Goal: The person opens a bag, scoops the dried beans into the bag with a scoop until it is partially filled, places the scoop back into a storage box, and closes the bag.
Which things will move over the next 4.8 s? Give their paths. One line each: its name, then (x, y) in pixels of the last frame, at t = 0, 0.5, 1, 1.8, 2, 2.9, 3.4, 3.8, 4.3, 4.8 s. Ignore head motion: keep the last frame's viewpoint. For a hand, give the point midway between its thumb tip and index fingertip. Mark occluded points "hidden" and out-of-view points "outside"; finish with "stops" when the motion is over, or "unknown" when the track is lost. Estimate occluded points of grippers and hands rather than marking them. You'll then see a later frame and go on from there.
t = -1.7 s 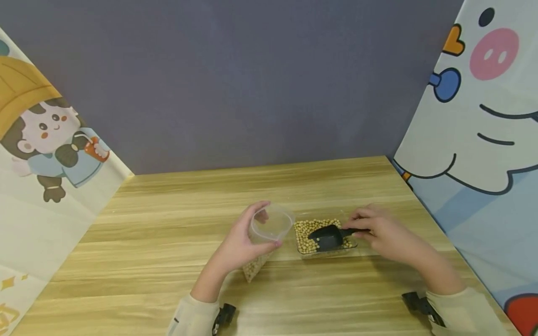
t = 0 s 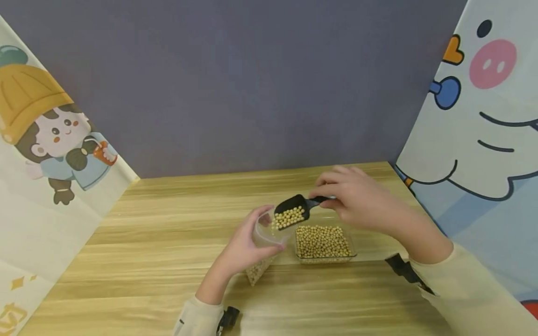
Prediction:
black plastic scoop: (296, 210) (302, 210) (345, 223) (338, 227) (337, 228) (322, 230) (319, 241) (321, 241) (321, 243) (325, 237)
right hand: (318, 203) (327, 204) (364, 216) (358, 226) (358, 228) (342, 229) (339, 238) (340, 240) (340, 241) (344, 235)

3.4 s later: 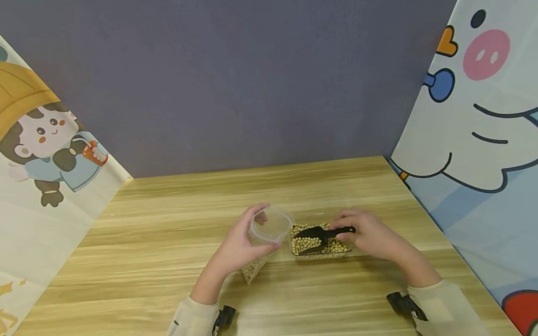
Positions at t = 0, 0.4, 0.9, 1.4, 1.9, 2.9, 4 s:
black plastic scoop: (315, 238) (316, 238) (317, 239) (321, 234) (321, 207) (313, 203) (333, 229)
right hand: (335, 235) (336, 236) (336, 237) (340, 231) (345, 203) (337, 201) (351, 221)

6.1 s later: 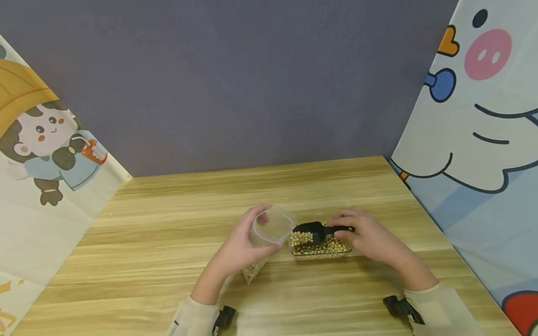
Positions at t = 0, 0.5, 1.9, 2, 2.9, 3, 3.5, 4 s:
black plastic scoop: (314, 233) (315, 235) (290, 208) (296, 208) (339, 227) (338, 231) (329, 228) (343, 233)
right hand: (334, 231) (335, 233) (312, 198) (317, 197) (343, 218) (341, 220) (340, 218) (352, 226)

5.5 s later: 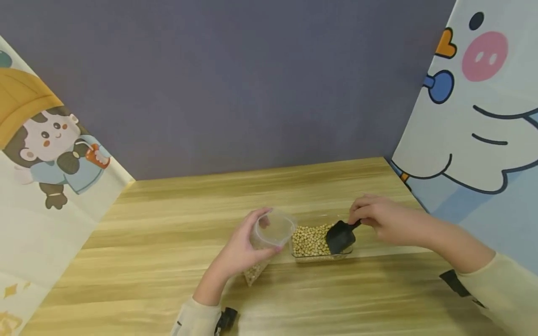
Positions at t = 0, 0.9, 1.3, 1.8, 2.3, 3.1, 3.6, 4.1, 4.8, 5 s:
black plastic scoop: (343, 235) (328, 243) (323, 244) (332, 235) (331, 216) (303, 216) (343, 218) (334, 227) (318, 236) (315, 236)
right hand: (357, 228) (347, 245) (341, 246) (354, 235) (354, 215) (324, 209) (356, 210) (349, 222) (333, 235) (332, 235)

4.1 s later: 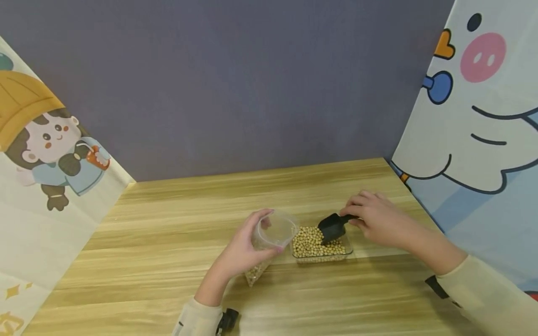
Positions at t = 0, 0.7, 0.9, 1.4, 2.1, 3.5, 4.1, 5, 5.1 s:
black plastic scoop: (335, 227) (318, 236) (316, 237) (325, 228) (317, 210) (335, 232) (325, 241) (318, 242) (320, 241)
right hand: (349, 223) (333, 236) (332, 235) (345, 228) (340, 207) (351, 225) (343, 239) stops

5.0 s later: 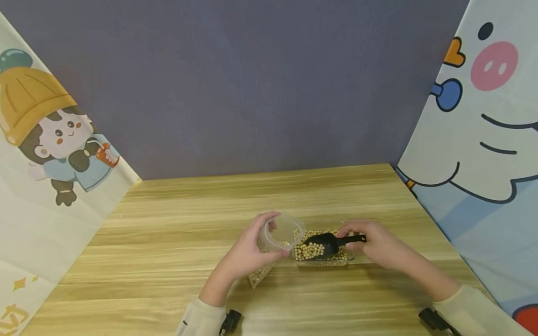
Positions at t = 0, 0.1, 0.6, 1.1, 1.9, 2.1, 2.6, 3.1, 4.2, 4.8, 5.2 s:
black plastic scoop: (323, 245) (325, 244) (334, 218) (311, 217) (327, 206) (336, 217) (336, 233) (328, 239) (330, 233) (322, 213) (308, 221)
right hand: (344, 244) (346, 243) (356, 216) (332, 213) (350, 205) (356, 214) (352, 229) (345, 239) (349, 233) (344, 211) (330, 217)

